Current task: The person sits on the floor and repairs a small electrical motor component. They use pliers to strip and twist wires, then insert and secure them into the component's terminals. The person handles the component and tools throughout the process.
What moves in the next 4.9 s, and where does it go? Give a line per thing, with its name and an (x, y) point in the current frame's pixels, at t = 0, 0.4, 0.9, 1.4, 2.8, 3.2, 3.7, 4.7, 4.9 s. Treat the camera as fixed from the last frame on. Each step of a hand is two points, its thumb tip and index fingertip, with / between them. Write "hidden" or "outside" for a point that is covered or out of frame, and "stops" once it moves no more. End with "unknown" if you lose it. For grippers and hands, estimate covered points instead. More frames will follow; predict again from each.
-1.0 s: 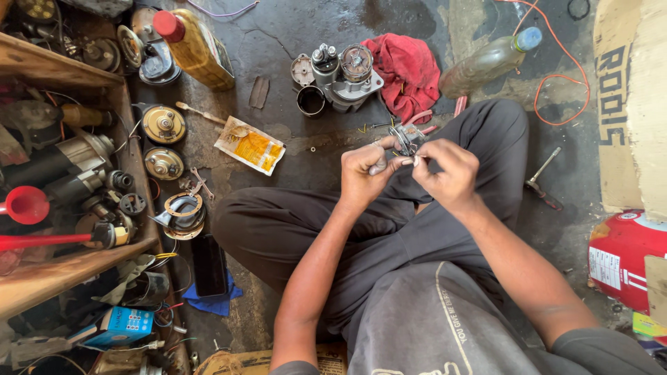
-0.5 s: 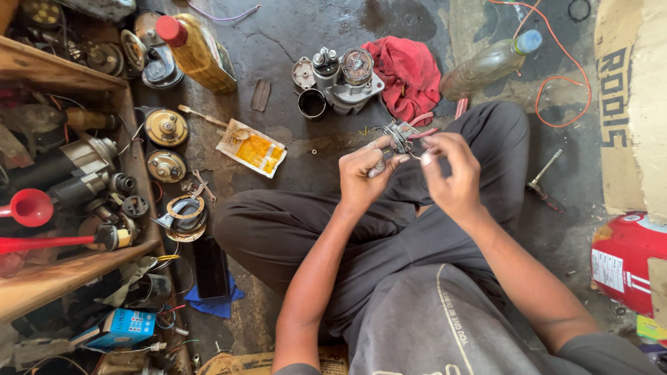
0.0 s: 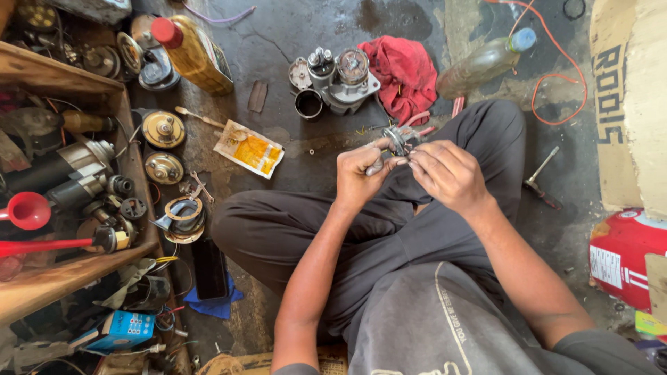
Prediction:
small round metal motor brush holder with wires: (399, 142) (407, 147) (406, 146) (411, 151) (406, 170) (405, 167) (413, 154) (384, 138) (383, 136)
left hand: (403, 158)/(368, 169) (406, 167)/(380, 174) (409, 161)/(377, 171) (410, 168)/(382, 173) (407, 179)/(410, 160) (404, 174)/(411, 155) (392, 150)/(406, 148) (386, 142)/(393, 130) (386, 143)/(392, 125)
right hand: (414, 162)/(416, 154) (417, 163)/(418, 156) (424, 164)/(428, 154) (424, 168)/(422, 159) (420, 176)/(418, 171) (426, 172)/(428, 164) (429, 160)/(433, 159) (399, 134)/(390, 124) (393, 135)/(387, 122)

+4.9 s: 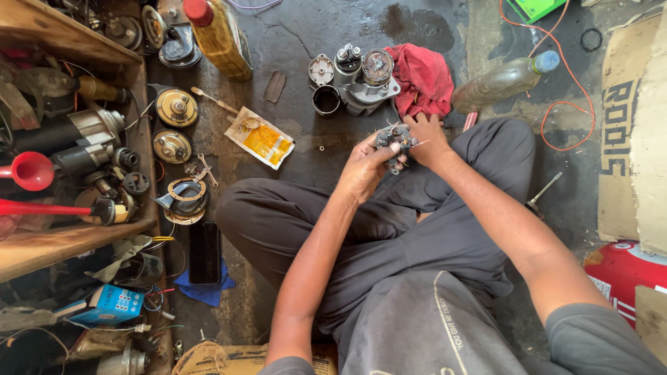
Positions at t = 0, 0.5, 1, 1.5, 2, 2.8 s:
pink-handled needle-nose pliers: hidden (466, 135) (467, 157) (463, 157) (462, 163) (461, 177)
left hand: (397, 146)/(404, 130) (399, 147)/(406, 128) (401, 154)/(408, 134) (404, 156)/(412, 139) stops
right hand: (403, 140)/(398, 127) (462, 158)/(460, 116) (483, 166)/(473, 153) (476, 163)/(469, 150) (471, 169)/(470, 167) (495, 202)/(473, 196)

